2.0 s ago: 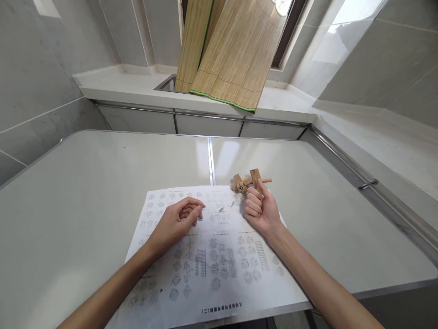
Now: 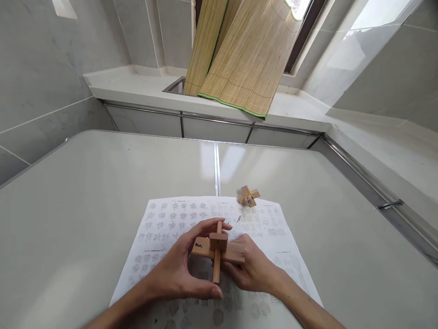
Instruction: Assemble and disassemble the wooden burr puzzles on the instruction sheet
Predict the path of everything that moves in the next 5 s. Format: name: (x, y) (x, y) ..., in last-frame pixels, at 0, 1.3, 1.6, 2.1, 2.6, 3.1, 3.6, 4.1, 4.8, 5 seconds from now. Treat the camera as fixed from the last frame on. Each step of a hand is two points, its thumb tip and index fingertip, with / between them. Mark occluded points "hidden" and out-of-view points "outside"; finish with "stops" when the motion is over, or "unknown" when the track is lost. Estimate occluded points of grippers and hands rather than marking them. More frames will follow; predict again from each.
flat notched wooden puzzle slat: (218, 241) (220, 238) (220, 228) (211, 230) (187, 201) (177, 202) (172, 203) (170, 205) stops
flat C-notched wooden puzzle slat: (218, 249) (204, 242) (207, 231) (215, 214) (225, 211) (225, 214) (226, 215) (224, 217) (218, 238) (217, 241)
flat wooden slat with closed slot: (218, 259) (215, 247) (215, 239) (223, 215) (230, 215) (229, 218) (230, 218) (229, 221) (219, 243) (220, 246)
left hand: (223, 308)/(225, 221) (220, 298)/(221, 216) (222, 274)/(226, 233) (209, 229)/(202, 235) (188, 201)/(186, 205) (178, 201)/(175, 204) (173, 200)/(170, 203) (176, 199)/(175, 200) (206, 226)/(211, 231) (206, 227)/(211, 232)
right hand: (216, 263)/(233, 273) (226, 239)/(231, 255) (227, 234)/(230, 252) (226, 228)/(228, 242) (237, 219)/(223, 222) (237, 219)/(244, 238) (238, 218)/(246, 238) (237, 220)/(242, 239) (237, 243)/(226, 225) (235, 246)/(220, 229)

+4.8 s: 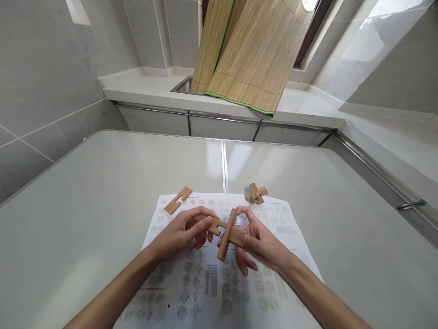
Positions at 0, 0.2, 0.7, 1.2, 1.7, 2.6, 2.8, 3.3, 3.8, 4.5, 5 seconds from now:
flat C-notched wooden puzzle slat: (226, 231) (225, 234) (224, 223) (223, 222) (224, 223) (223, 224) (222, 224) (220, 222) (223, 225) (211, 207) (217, 215)
flat wooden slat with closed slot: (227, 235) (226, 238) (240, 229) (240, 229) (239, 231) (239, 234) (238, 235) (240, 231) (245, 235) (245, 224) (235, 224)
left hand: (214, 219)/(218, 225) (214, 220)/(218, 226) (214, 214)/(217, 219) (213, 214)/(216, 219) (213, 215)/(217, 220) (214, 215)/(216, 221) (215, 216)/(216, 222) (212, 214)/(212, 219) (214, 216)/(212, 222) (205, 205)/(200, 210) (212, 221)/(209, 219)
right hand: (244, 236)/(233, 219) (243, 238)/(228, 223) (242, 223)/(236, 217) (241, 225)/(235, 214) (242, 228)/(238, 218) (241, 228)/(235, 218) (241, 229)/(235, 218) (242, 225)/(239, 216) (242, 225)/(237, 217) (245, 215)/(244, 205) (239, 221)/(236, 209)

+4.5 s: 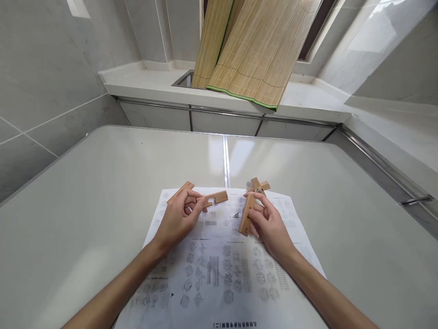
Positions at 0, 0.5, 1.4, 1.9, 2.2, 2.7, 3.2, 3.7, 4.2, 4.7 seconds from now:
flat C-notched wooden puzzle slat: (212, 199) (219, 208) (212, 200) (200, 197) (186, 186) (179, 192) (173, 198) stops
flat wooden slat with closed slot: (246, 215) (236, 215) (217, 223) (201, 207) (191, 197) (187, 198) (183, 199) stops
pale notched wooden puzzle block: (257, 186) (257, 186) (257, 186) (257, 186) (257, 186) (258, 188) (258, 186) (220, 224) (222, 240) (226, 234)
pale notched wooden puzzle block: hidden hidden hidden hidden hidden hidden hidden (229, 218) (233, 233) (233, 224)
pale notched wooden puzzle block: hidden hidden hidden hidden hidden hidden hidden (215, 215) (217, 226) (221, 217)
left hand: (206, 198)/(201, 203) (213, 214)/(210, 212) (223, 238)/(232, 221) (201, 210)/(210, 204) (194, 203)/(199, 196) (192, 203)/(198, 203) (206, 213)/(211, 215) (226, 232)/(228, 209) (227, 271)/(233, 214) (235, 255)/(233, 209)
right hand: (246, 208)/(245, 199) (240, 214)/(237, 203) (234, 224)/(227, 212) (235, 226)/(227, 214) (239, 220)/(232, 213) (258, 201)/(255, 193) (257, 196)/(257, 194) (229, 239)/(229, 243) (229, 242)/(228, 257) (232, 230)/(229, 228)

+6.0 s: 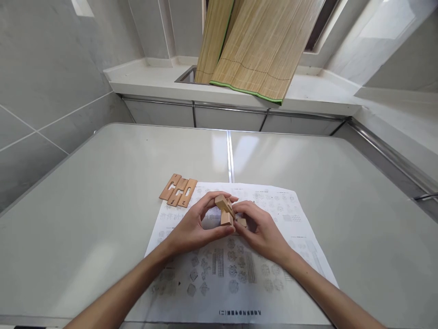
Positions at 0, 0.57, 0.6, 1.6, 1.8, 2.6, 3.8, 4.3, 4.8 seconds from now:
pale notched wooden puzzle block: (226, 218) (225, 221) (225, 220) (225, 222) (219, 211) (217, 215) (205, 211) (199, 204) (193, 198)
pale notched wooden puzzle block: (241, 222) (241, 222) (241, 222) (241, 222) (231, 208) (223, 214) (211, 209) (206, 200) (202, 193)
pale notched wooden puzzle block: (225, 206) (231, 211) (232, 211) (240, 196) (239, 198) (231, 210) (218, 205) (212, 193) (210, 191)
left hand: (235, 230)/(234, 199) (232, 234)/(234, 203) (232, 234)/(234, 204) (229, 236)/(233, 211) (223, 223)/(223, 200) (227, 226)/(228, 202) (216, 215)/(225, 198) (210, 205)/(219, 195) (215, 211)/(223, 207)
right hand: (231, 220)/(230, 217) (240, 224)/(238, 223) (241, 224)/(239, 223) (245, 210)/(250, 212) (244, 211)/(248, 213) (239, 225)/(238, 222) (237, 236)/(220, 220) (235, 234)/(221, 218) (239, 223)/(227, 218)

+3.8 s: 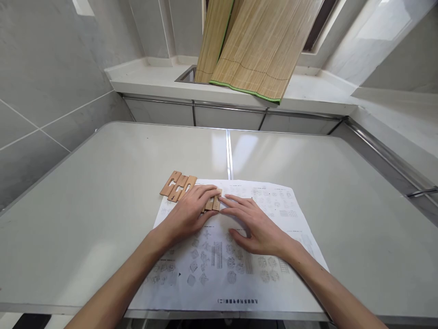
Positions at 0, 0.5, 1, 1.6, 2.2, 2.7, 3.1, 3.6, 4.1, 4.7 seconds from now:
flat notched wooden puzzle slat: (170, 184) (170, 184) (170, 184) (170, 184) (170, 184) (172, 186) (175, 182) (176, 181) (170, 188) (165, 192)
flat C-notched wooden puzzle slat: (178, 187) (178, 187) (178, 187) (178, 187) (178, 187) (178, 193) (180, 190) (181, 188) (175, 190) (169, 198)
flat wooden slat with closed slot: (188, 186) (188, 186) (188, 186) (188, 186) (188, 186) (188, 186) (186, 194) (187, 192) (180, 195) (175, 205)
pale notched wooden puzzle block: (204, 207) (198, 200) (192, 194) stops
pale notched wooden puzzle block: (209, 204) (205, 195) (201, 188) stops
pale notched wooden puzzle block: (216, 201) (211, 190) stops
left hand: (215, 210)/(223, 193) (209, 200)/(218, 191) (214, 206)/(222, 202) (217, 220)/(224, 224) (202, 204)/(207, 203) (171, 185)/(172, 184) (182, 188)/(171, 191) (185, 191)/(171, 197) (179, 196)/(165, 197) (171, 206)/(151, 209)
right hand: (235, 230)/(219, 215) (233, 228)/(220, 213) (236, 218)/(225, 212) (240, 213)/(231, 216) (248, 216)/(244, 222) (248, 217)/(243, 222) (247, 217)/(241, 222) stops

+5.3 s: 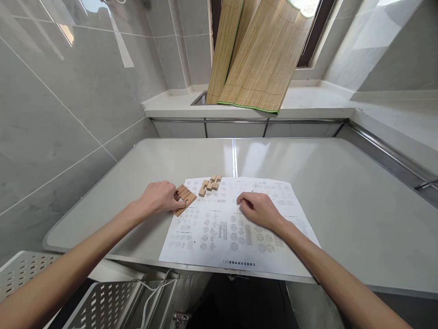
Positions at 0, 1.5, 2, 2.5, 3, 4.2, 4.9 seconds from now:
flat notched wooden puzzle slat: (180, 195) (251, 176) (246, 180) (243, 177) (233, 204) (238, 215) (234, 219)
flat C-notched wooden puzzle slat: (183, 198) (253, 190) (256, 185) (264, 181) (265, 182) (250, 178) (251, 180)
flat wooden slat with closed slot: (187, 204) (254, 180) (248, 182) (258, 183) (257, 182) (263, 172) (261, 173)
left hand: (183, 205)/(170, 206) (255, 178)/(245, 179) (247, 169)/(246, 176) (240, 174)/(246, 178) (240, 175)/(227, 195) (246, 181)/(245, 199) (247, 182)/(246, 199)
right hand: (245, 203)/(239, 209) (255, 174)/(250, 174) (251, 174)/(244, 179) (254, 170)/(255, 183) (258, 170)/(257, 180) (269, 164)/(260, 163) (266, 166)/(257, 163)

